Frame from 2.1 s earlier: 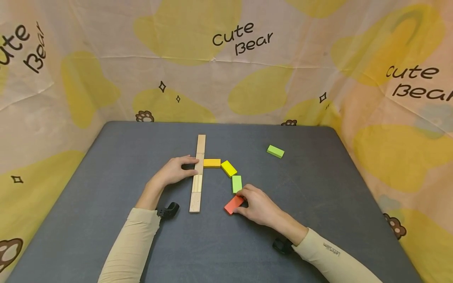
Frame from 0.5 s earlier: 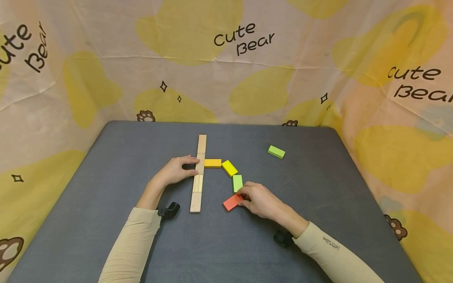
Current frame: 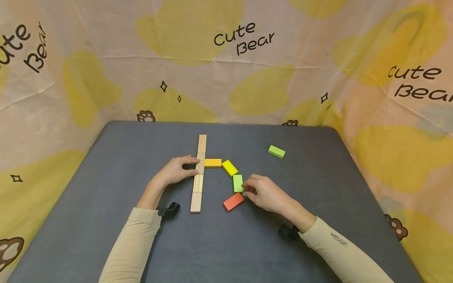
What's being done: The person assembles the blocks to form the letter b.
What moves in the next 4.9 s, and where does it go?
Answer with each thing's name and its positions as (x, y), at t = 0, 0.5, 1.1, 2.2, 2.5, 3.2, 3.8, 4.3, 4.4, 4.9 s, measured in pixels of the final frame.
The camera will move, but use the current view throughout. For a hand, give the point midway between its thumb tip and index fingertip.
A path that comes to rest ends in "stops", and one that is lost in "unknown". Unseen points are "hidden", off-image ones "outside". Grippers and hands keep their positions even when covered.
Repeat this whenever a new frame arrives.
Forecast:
light green block: (277, 152) (277, 152) (277, 152) (277, 152) (276, 152) (275, 152) (267, 157) (258, 163) (258, 162) (250, 168)
right hand: (240, 194) (249, 176) (264, 157) (279, 149) (280, 150) (277, 153) (270, 157) (261, 163) (260, 163) (252, 168)

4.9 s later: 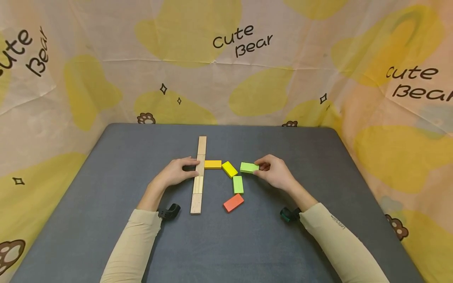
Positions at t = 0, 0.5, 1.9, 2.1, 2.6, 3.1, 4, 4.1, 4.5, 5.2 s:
light green block: (249, 168) (241, 175) (216, 200) (214, 204) (211, 208) stops
right hand: (252, 169) (242, 176) (219, 201) (216, 206) (212, 210) (212, 210) (211, 211) (211, 211) (213, 209) (230, 202)

